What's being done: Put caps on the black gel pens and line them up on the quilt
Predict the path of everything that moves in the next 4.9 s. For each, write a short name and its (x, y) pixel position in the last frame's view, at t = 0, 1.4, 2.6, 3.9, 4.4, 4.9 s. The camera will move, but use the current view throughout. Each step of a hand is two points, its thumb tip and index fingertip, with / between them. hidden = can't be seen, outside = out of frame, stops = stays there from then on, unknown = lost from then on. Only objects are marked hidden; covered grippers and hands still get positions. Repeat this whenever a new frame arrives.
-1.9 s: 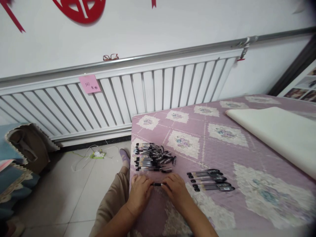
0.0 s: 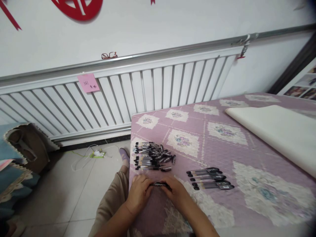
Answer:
black gel pen: (154, 184) (218, 198) (215, 194) (216, 191) stops
black gel pen: hidden hidden hidden (151, 170) (153, 173) (153, 176)
pen cap with black clip: (163, 184) (234, 197) (230, 192) stops
left hand: (151, 186)/(154, 183) (154, 192)/(156, 190) (153, 190)/(155, 187) (151, 185)/(153, 173) (151, 185)/(155, 176) (152, 185)/(155, 181)
right hand: (164, 186)/(159, 184) (238, 202)/(226, 193) (229, 193)/(230, 183) (163, 171)/(162, 170) (163, 169)/(162, 169) (164, 164)/(163, 165)

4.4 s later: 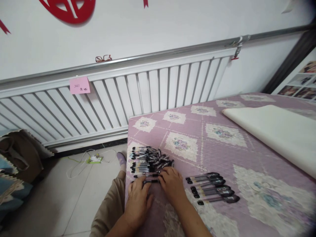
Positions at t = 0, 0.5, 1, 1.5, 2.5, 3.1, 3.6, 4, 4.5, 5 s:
black gel pen: (150, 181) (151, 184) (151, 185) (151, 189) (152, 191) stops
pen cap with black clip: hidden hidden (165, 171) (166, 181) stops
left hand: (148, 195)/(152, 184) (149, 194)/(153, 189) (147, 192)/(150, 181) (147, 190)/(150, 189) (148, 193)/(151, 193) stops
right hand: (161, 175)/(160, 175) (162, 170)/(160, 171) (164, 171)/(162, 170) (167, 186)/(165, 187) (165, 193)/(161, 192) (164, 193)/(161, 192) (161, 192)/(161, 195) (162, 194)/(161, 193) (161, 193)/(162, 197) (162, 195)/(161, 192)

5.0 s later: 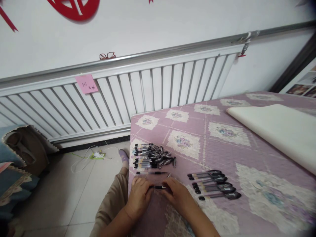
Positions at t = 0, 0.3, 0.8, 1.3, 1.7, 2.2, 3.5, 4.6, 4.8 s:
black gel pen: (155, 187) (155, 187) (155, 187) (154, 184) (154, 184) (154, 184) (155, 189) (179, 179) (195, 175)
pen cap with black clip: (168, 176) (168, 176) (168, 176) (168, 178) (171, 177) (175, 177) (164, 188) (188, 181) (205, 174)
right hand: (164, 189)/(163, 187) (164, 189)/(163, 188) (163, 189)/(163, 190) (170, 178)/(166, 177) (173, 183)/(166, 181) (173, 178)/(172, 174) (162, 191)/(158, 188) (191, 185)/(181, 177) (207, 176)/(199, 169)

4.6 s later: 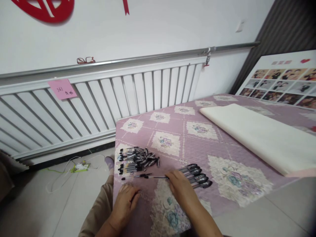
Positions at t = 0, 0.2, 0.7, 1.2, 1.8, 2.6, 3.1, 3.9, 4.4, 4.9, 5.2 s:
black gel pen: (159, 177) (174, 171) (181, 166) (179, 167) (183, 165) stops
black gel pen: (135, 176) (135, 176) (135, 176) (135, 176) (138, 176) (139, 180) (139, 181) (140, 183) (138, 185) (140, 186) (140, 182)
pen cap with black clip: (169, 177) (183, 168) (188, 162) stops
left hand: (139, 194)/(141, 191) (139, 193)/(141, 191) (139, 193)/(141, 190) (138, 192)/(141, 190) (132, 189)/(134, 174) (135, 189)/(136, 174) (137, 187)/(137, 173) (136, 185)/(140, 180) (134, 187)/(138, 181) (134, 188)/(137, 186) (134, 184)/(136, 183)
right hand: (172, 180)/(164, 175) (185, 170)/(179, 165) (191, 165)/(185, 160) (187, 164)/(181, 159) (165, 166)/(163, 164) (147, 182)/(145, 179) (147, 182)/(145, 181) (148, 178)/(146, 179) (136, 172)/(136, 174) (145, 170)/(147, 171) (155, 178)/(155, 175)

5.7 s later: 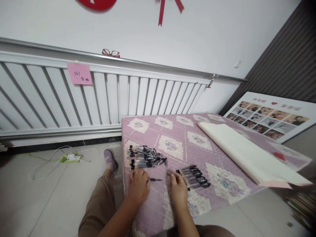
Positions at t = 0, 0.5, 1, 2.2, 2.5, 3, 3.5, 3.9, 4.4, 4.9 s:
right hand: (172, 174)/(171, 173) (168, 174)/(165, 174) (165, 179)/(162, 176) (168, 175)/(167, 172) (167, 175)/(165, 174) (163, 180)/(162, 177) (160, 183)/(158, 180) (159, 183)/(158, 181) stops

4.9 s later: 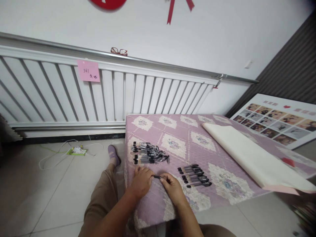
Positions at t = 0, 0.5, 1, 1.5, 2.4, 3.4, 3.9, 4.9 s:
pen cap with black clip: hidden hidden hidden hidden (168, 159) (168, 159) (170, 158) (169, 170)
right hand: (161, 178)/(160, 178) (160, 176)/(159, 181) (160, 177)/(159, 181) (160, 178)/(159, 176) (159, 178)/(159, 179) (166, 173)/(164, 172) (167, 159)/(170, 155) (168, 168)/(171, 166)

